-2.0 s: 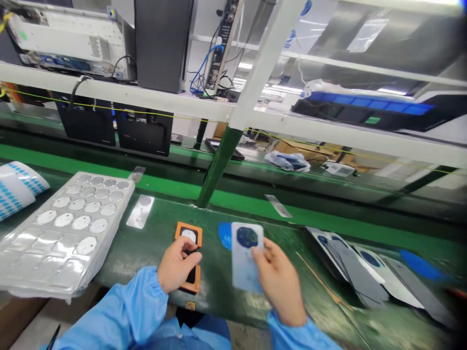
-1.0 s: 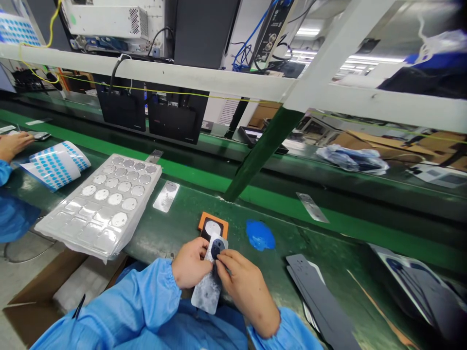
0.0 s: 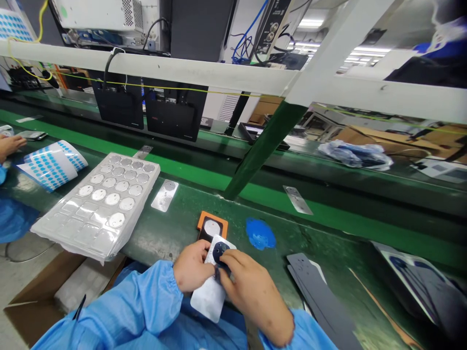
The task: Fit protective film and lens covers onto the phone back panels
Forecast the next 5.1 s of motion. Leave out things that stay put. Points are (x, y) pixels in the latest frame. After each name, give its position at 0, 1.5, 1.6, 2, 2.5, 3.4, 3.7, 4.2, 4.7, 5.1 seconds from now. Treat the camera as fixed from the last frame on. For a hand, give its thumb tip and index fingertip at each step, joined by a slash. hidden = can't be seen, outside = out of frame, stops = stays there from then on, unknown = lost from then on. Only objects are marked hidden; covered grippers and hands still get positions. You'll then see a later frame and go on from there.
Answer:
grey phone back panel: (213, 280) (234, 274) (239, 273) (216, 239) (213, 244) (211, 256) (212, 256) (212, 240) (169, 192) (167, 194)
left hand: (213, 268)/(220, 253) (232, 262)/(235, 253) (231, 259)/(232, 249) (192, 242)/(195, 235) (192, 240)/(195, 235) (205, 244)/(205, 245) (204, 249)/(206, 246) (212, 249)/(208, 235) (171, 190)/(165, 185) (149, 204)/(149, 200)
right hand: (227, 264)/(221, 259) (227, 284)/(226, 256) (232, 272)/(226, 251) (223, 241)/(215, 232) (223, 246)/(211, 237) (195, 207)/(195, 201) (197, 207)/(197, 200) (213, 258)/(210, 245) (190, 244)/(191, 234) (187, 246)/(190, 237)

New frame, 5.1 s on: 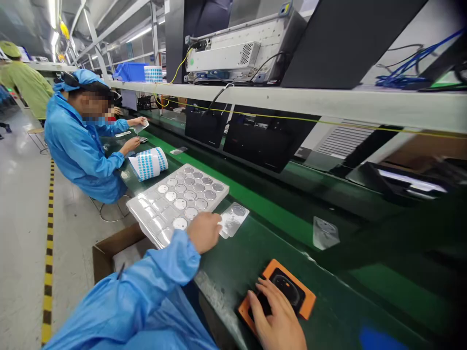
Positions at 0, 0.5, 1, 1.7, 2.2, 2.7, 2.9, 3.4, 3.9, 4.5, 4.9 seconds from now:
grey phone back panel: outside outside outside outside outside outside outside outside (293, 349) outside outside
round white lens cover: (163, 189) (163, 188) (197, 215) (288, 288) stops
round blue protective film: hidden hidden hidden hidden hidden hidden hidden outside (291, 320) (292, 324) (301, 331)
left hand: (216, 223)/(217, 218) (167, 189)/(162, 186) unknown
right hand: (250, 294)/(254, 285) (250, 292)/(252, 287) (254, 298)/(255, 284) (290, 297)/(293, 275) (288, 310)/(282, 289) outside outside outside (292, 336)/(283, 325) outside/(284, 340) (301, 346)/outside

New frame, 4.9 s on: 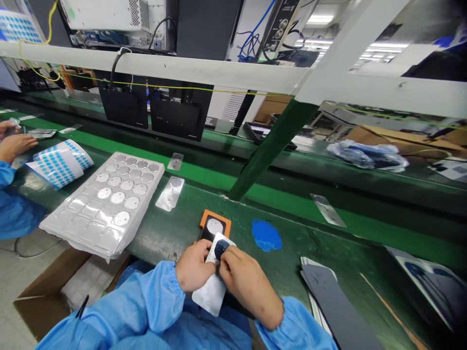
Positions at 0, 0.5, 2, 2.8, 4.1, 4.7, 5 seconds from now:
grey phone back panel: (213, 275) (213, 276) (215, 238) (214, 245) (212, 237) (170, 195) (170, 193)
round blue protective film: (223, 251) (277, 235) hidden hidden hidden hidden hidden
left hand: (215, 266)/(220, 251) (210, 263)/(215, 249) (196, 239)/(199, 234) (212, 243)/(217, 241) (215, 245)/(212, 231) (158, 192)/(157, 186) (110, 193)/(105, 189)
right hand: (224, 260)/(222, 268) (283, 229)/(278, 230) (222, 245)/(214, 233) (218, 221)/(208, 218) (212, 257)/(208, 241) (195, 249)/(196, 241) (193, 249)/(194, 244)

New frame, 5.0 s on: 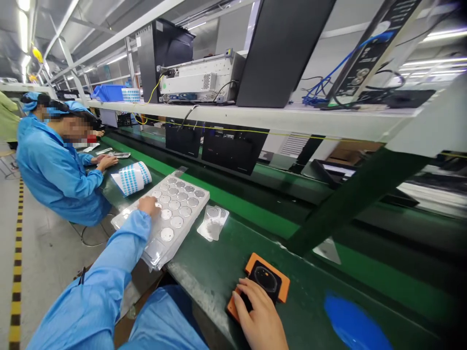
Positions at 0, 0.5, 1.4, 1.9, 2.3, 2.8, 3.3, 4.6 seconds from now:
grey phone back panel: outside outside outside outside outside outside (261, 324) (265, 334)
round white lens cover: (155, 211) (157, 209) (263, 276) stops
round blue protective film: hidden hidden hidden hidden hidden outside (268, 298) (273, 314)
left hand: (162, 207)/(158, 202) (162, 207)/(158, 204) (232, 275)/(237, 271) (257, 287)/(271, 286) (254, 286)/(263, 286) (267, 296)/(269, 290) (260, 318)/(267, 303) (260, 330)/(271, 316)
right hand: (235, 294)/(235, 288) (238, 291)/(235, 289) (274, 290)/(261, 273) (299, 306)/(291, 289) outside outside (270, 320)/(269, 308) (293, 327)/(290, 333)

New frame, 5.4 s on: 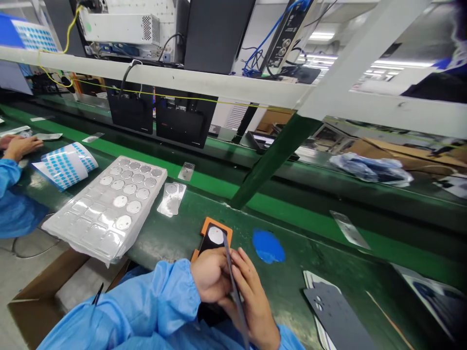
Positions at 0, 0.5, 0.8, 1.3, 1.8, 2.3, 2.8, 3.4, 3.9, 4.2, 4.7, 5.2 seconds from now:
grey phone back panel: (236, 290) (219, 246) (217, 248) (214, 248) (214, 258) (210, 262) (210, 253) (170, 202) stops
round white lens cover: (120, 201) (120, 201) (120, 201) (120, 201) (120, 201) (120, 201) (120, 201) (120, 201) (119, 200) (129, 201) (216, 242) (216, 234)
left hand: (236, 272)/(239, 261) (193, 249)/(199, 241) (193, 246)/(199, 240) (194, 241)/(201, 236) (207, 250)/(212, 247) (203, 255)/(207, 252) (210, 251)/(213, 244) (106, 208)/(109, 203) (123, 203)/(120, 197) (131, 195)/(131, 196) (220, 247)/(221, 240) (193, 233)/(194, 231)
right hand: (227, 294)/(232, 269) (229, 257)/(217, 238) (228, 261)/(216, 243) (226, 260)/(212, 244) (212, 219)/(207, 216) (205, 217)/(206, 210) unknown

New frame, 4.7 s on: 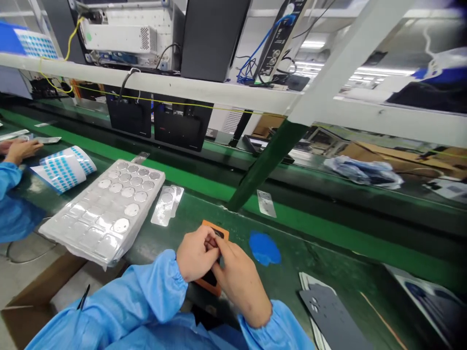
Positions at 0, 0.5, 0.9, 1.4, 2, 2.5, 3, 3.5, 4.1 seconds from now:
grey phone back panel: (334, 319) (334, 319) (334, 319) (334, 319) (334, 319) (340, 334) (332, 283) (209, 279) (209, 283)
round blue protective film: hidden hidden hidden hidden hidden hidden (333, 260) (214, 253) (217, 257)
left hand: (216, 248)/(216, 242) (189, 236)/(190, 233) (194, 241)/(196, 241) (200, 242)/(202, 242) (205, 242)/(213, 237) (206, 244)/(213, 242) (221, 253)/(220, 245) (210, 271)/(213, 255) (209, 274)/(218, 259)
right hand: (214, 257)/(209, 236) (223, 235)/(216, 239) (214, 242)/(210, 236) (214, 241)/(208, 234) (212, 247)/(205, 236) (329, 327)/(347, 327) (355, 292)/(349, 279) (216, 267)/(213, 259) (221, 272)/(214, 264)

